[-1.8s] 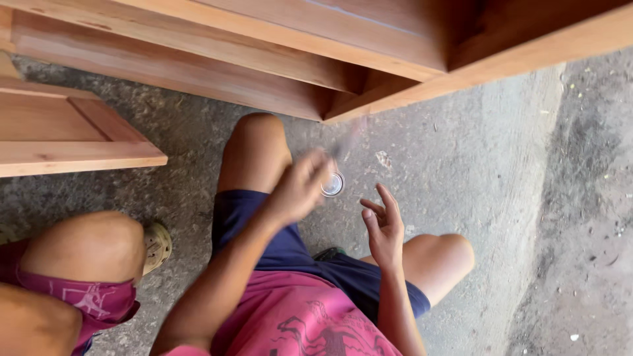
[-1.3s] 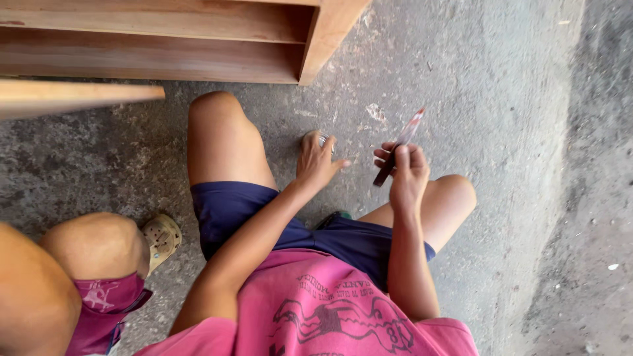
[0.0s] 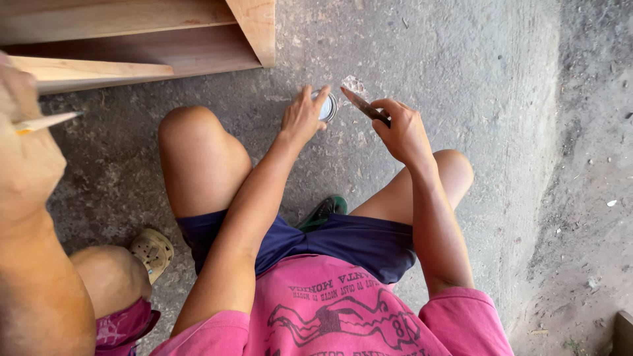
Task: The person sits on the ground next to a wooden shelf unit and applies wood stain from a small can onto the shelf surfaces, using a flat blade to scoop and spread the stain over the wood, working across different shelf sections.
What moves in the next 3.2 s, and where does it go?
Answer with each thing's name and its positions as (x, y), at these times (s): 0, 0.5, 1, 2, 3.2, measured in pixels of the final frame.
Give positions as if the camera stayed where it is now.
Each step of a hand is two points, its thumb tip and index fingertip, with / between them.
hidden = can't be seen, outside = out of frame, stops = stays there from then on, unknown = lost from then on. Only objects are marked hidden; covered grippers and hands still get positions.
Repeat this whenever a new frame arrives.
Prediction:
dark-handled knife: (365, 107) (335, 110) (346, 114) (372, 83) (209, 64)
round metal can lid: (322, 106) (300, 89) (295, 89) (318, 114) (321, 119)
left hand: (326, 126)/(331, 79) (319, 86)/(293, 81) (317, 85)/(293, 82) (329, 126)/(329, 85) (224, 95)/(197, 46)
right hand: (377, 122)/(374, 105) (348, 110)/(346, 112) (359, 123)/(354, 113) (372, 88)/(372, 84) (405, 36)/outside

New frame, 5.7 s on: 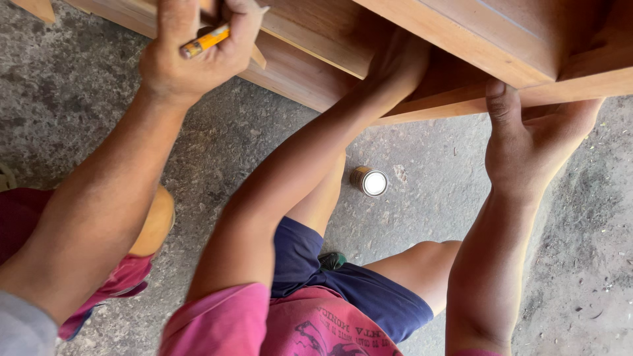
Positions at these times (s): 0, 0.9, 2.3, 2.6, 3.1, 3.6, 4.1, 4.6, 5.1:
dark-handled knife: hidden (402, 203) outside outside outside outside outside outside hidden
small can of wood stain: (367, 180) (367, 180) outside outside outside outside hidden hidden hidden
round metal can lid: (374, 183) (374, 183) outside outside outside hidden hidden hidden hidden
left hand: outside outside (452, 275)/(490, 251) (629, 127)/outside outside unknown
right hand: (499, 107)/(574, 60) (450, 77)/(515, 29) outside/(496, 350) outside outside outside outside outside unknown

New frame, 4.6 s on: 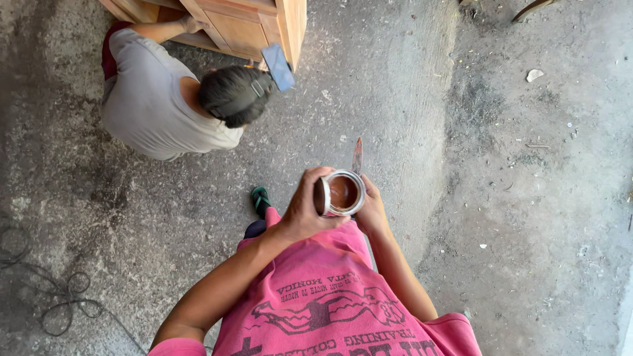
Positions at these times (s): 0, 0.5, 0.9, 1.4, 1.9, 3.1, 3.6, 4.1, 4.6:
dark-handled knife: (357, 161) (329, 179) (292, 184) (288, 190) (303, 181) (264, 79) (263, 69) (262, 58) (261, 46)
small can of wood stain: (342, 192) (298, 180) (272, 180) (243, 177) (250, 179) (229, 104) (252, 98) (252, 104) hidden
round metal can lid: (321, 197) (280, 186) (256, 185) (228, 183) (230, 182) (228, 103) (252, 97) (253, 103) hidden
left hand: (346, 217)/(326, 171) (306, 203)/(278, 160) (281, 200)/(251, 158) (255, 201)/(223, 158) (257, 201)/(228, 157) (233, 114)/(232, 90) (249, 100)/(259, 84) (252, 108)/(262, 96) (253, 116)/(264, 99)
right hand: (349, 182)/(345, 172) (344, 194)/(334, 176) (309, 199)/(294, 184) (300, 199)/(295, 185) (303, 181)/(300, 178) (263, 87)/(266, 77) unknown

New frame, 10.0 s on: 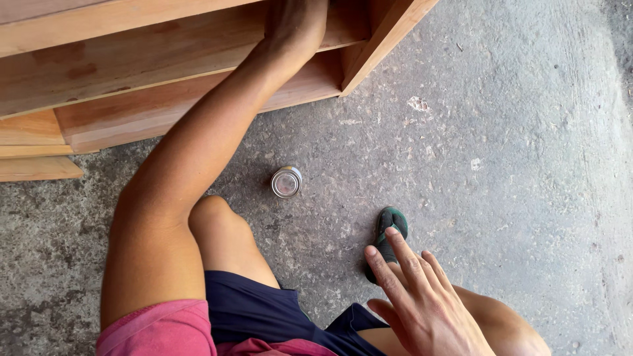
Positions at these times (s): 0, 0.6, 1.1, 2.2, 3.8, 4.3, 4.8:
left hand: outside outside/(330, 6) unknown
right hand: (368, 306)/(367, 245) (363, 310)/(362, 248) (355, 308)/(355, 250) (357, 304)/(355, 247) (365, 315)/(362, 251) (360, 312)/(355, 251) (361, 315)/(357, 254)

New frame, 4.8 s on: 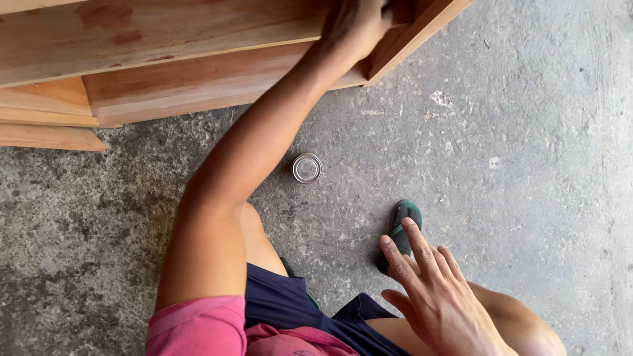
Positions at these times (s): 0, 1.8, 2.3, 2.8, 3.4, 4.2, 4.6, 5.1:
dark-handled knife: hidden (388, 121) (401, 136) (388, 160) (370, 179) (360, 184) (351, 157) (339, 172)
round metal can lid: (307, 169) (307, 169) (307, 169) (307, 169) (307, 169) (308, 149) (305, 144) (281, 127)
left hand: (391, 14)/outside (379, 130)/(382, 122) (388, 163)/(392, 157) (386, 189)/(392, 171) (319, 172)/(327, 143) (318, 155)/(320, 131) (327, 157)/(320, 131) (310, 128)/(285, 109)
right hand: (384, 296)/(384, 236) (386, 211)/(393, 166) unknown

